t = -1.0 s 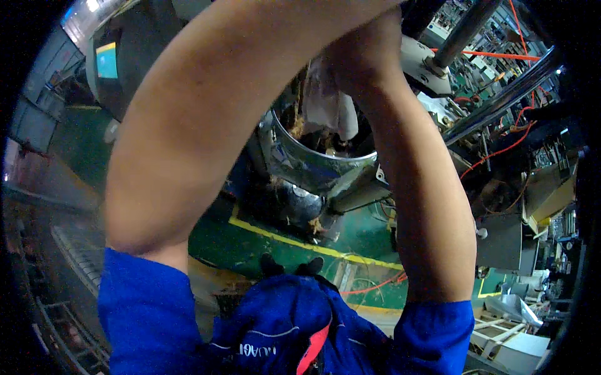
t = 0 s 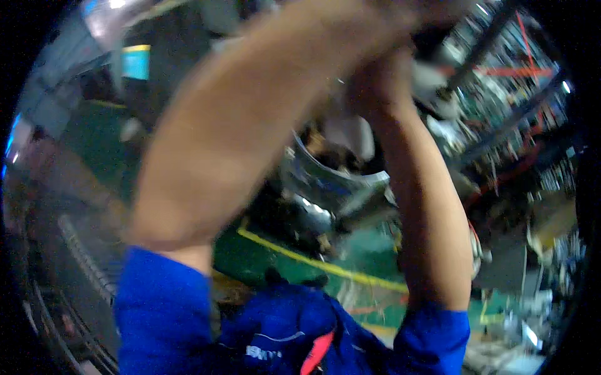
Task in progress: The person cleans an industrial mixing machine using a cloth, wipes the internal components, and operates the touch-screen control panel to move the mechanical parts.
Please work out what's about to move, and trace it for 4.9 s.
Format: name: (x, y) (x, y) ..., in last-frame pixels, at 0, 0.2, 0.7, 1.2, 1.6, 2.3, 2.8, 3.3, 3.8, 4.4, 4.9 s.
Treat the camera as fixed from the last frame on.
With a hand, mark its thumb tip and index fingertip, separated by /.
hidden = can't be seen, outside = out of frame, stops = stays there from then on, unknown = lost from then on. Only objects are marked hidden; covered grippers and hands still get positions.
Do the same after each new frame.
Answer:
orange air blow gun with hose: hidden hidden (491, 50) hidden outside outside (424, 18) outside (485, 214) (465, 286) (446, 287)
white cleaning cloth: (349, 133) (376, 153) (380, 151) (354, 152) (353, 137) (349, 134) (366, 112) (414, 103) (439, 242) (435, 299) (419, 304)
long metal tube: hidden hidden hidden hidden hidden hidden hidden (383, 131) (383, 131) (350, 124) (385, 141)
left hand: outside (487, 16)/outside (482, 34)/outside outside outside (481, 31)/outside (496, 9)/outside unknown
right hand: (342, 36)/(343, 25) (385, 69)/(379, 58) (385, 62)/(387, 52) (343, 54)/(353, 35) (354, 45)/(351, 36) (342, 45)/(354, 27) (386, 76)/(383, 61) (389, 3)/outside unknown

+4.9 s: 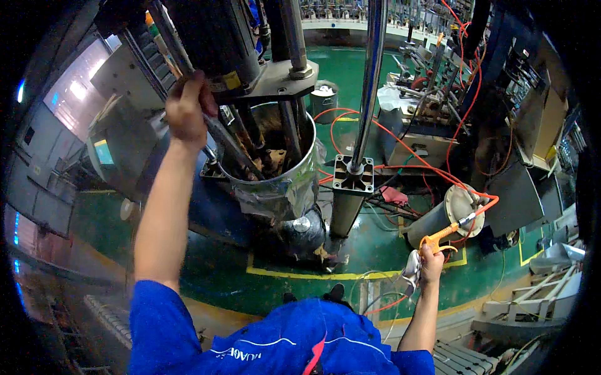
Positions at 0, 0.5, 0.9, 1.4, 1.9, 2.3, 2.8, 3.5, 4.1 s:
orange air blow gun with hose: (435, 240) (406, 266) (439, 278) (433, 273) (428, 284) (425, 280) hidden hidden hidden
white cleaning cloth: (412, 270) (398, 295) (414, 309) (408, 301) (409, 303) (405, 299) (397, 294) (367, 178) (389, 192)
long metal tube: (225, 141) (212, 155) (229, 141) (202, 148) (234, 141) (233, 144) (236, 148) (224, 137) (224, 137)
dark blue hose: (141, 235) (141, 235) (141, 235) (141, 235) (141, 235) (141, 235) (141, 235) (141, 235) (174, 235)
left hand: (199, 72)/(203, 87) (175, 97)/(183, 94) (192, 90)/(198, 89) (159, 110)/(155, 100) (179, 78)/(189, 102) (175, 87)/(183, 106) (180, 87)/(187, 104) (229, 221)/(214, 200) (215, 280)/(218, 276)
right hand: (424, 242)/(422, 242) (399, 277)/(400, 274) (423, 283)/(429, 280) (420, 278)/(426, 281) (413, 284)/(414, 285) (413, 286)/(409, 287) (401, 289)/(403, 292) (372, 191)/(372, 182) (376, 200)/(385, 196)

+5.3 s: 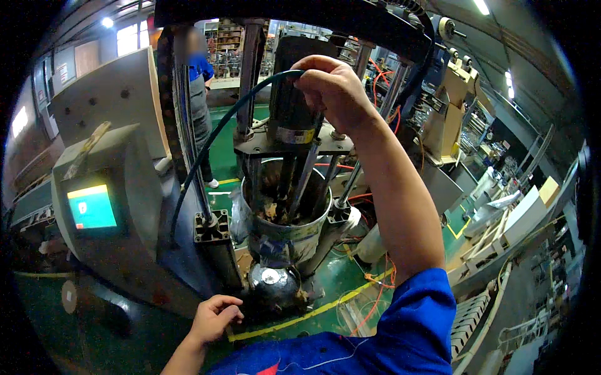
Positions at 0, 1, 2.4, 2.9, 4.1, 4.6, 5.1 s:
long metal tube: (306, 169) (306, 169) (307, 175) (301, 189) (315, 182) (320, 183) (322, 179)
dark blue hose: (216, 131) (221, 128) (209, 112) (205, 121) (162, 184) stops
left hand: (236, 309)/(240, 303) (223, 312)/(228, 315) (237, 305)/(238, 305) (319, 146)/(309, 138) (100, 249)/(89, 235) (100, 233)/(83, 211) (101, 233)/(85, 208)
right hand: (298, 80)/(290, 74) (298, 76)/(294, 72) (305, 74)/(308, 103) (308, 77)/(307, 108) (341, 105)/(334, 123) (347, 105)/(339, 118) (347, 106)/(341, 122)

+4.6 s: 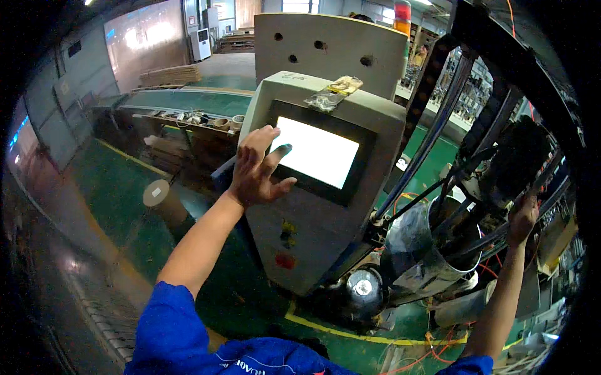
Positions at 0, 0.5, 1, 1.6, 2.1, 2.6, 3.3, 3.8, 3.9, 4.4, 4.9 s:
left hand: (296, 179)/(289, 147) (295, 179)/(295, 145) (282, 172)/(279, 141) (286, 173)/(285, 137) (281, 171)/(279, 136) (283, 169)/(281, 137) (286, 177)/(284, 146) (295, 178)/(294, 145) (295, 179)/(290, 144) (290, 177)/(289, 146) (285, 172)/(285, 142)
right hand: (534, 193)/(524, 199) (532, 192)/(522, 201) (521, 190)/(525, 187) (534, 184)/(524, 196) (535, 184)/(525, 199) (534, 184)/(525, 199) (530, 194)/(524, 195) (531, 199)/(530, 190) (531, 200)/(530, 191) (524, 199)/(528, 187) (526, 188)/(525, 193)

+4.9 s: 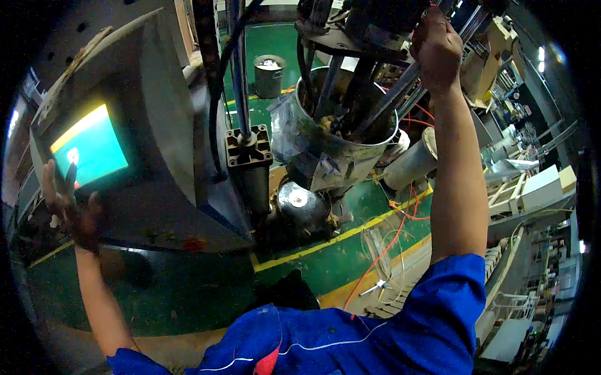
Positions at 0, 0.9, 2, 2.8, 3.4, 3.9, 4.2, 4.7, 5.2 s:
left hand: (95, 188)/(72, 162) (93, 188)/(70, 159) (90, 187)/(66, 162) (95, 173)/(72, 150) (92, 191)/(79, 169) (91, 193)/(72, 165) (95, 184)/(77, 152) stops
right hand: (422, 18)/(421, 24) (437, 3)/(426, 27) (427, 13)/(423, 22) (436, 24)/(423, 30) (429, 7)/(421, 28) (431, 9)/(428, 31) (432, 10)/(426, 31) (433, 10)/(425, 29) (439, 13)/(437, 13)

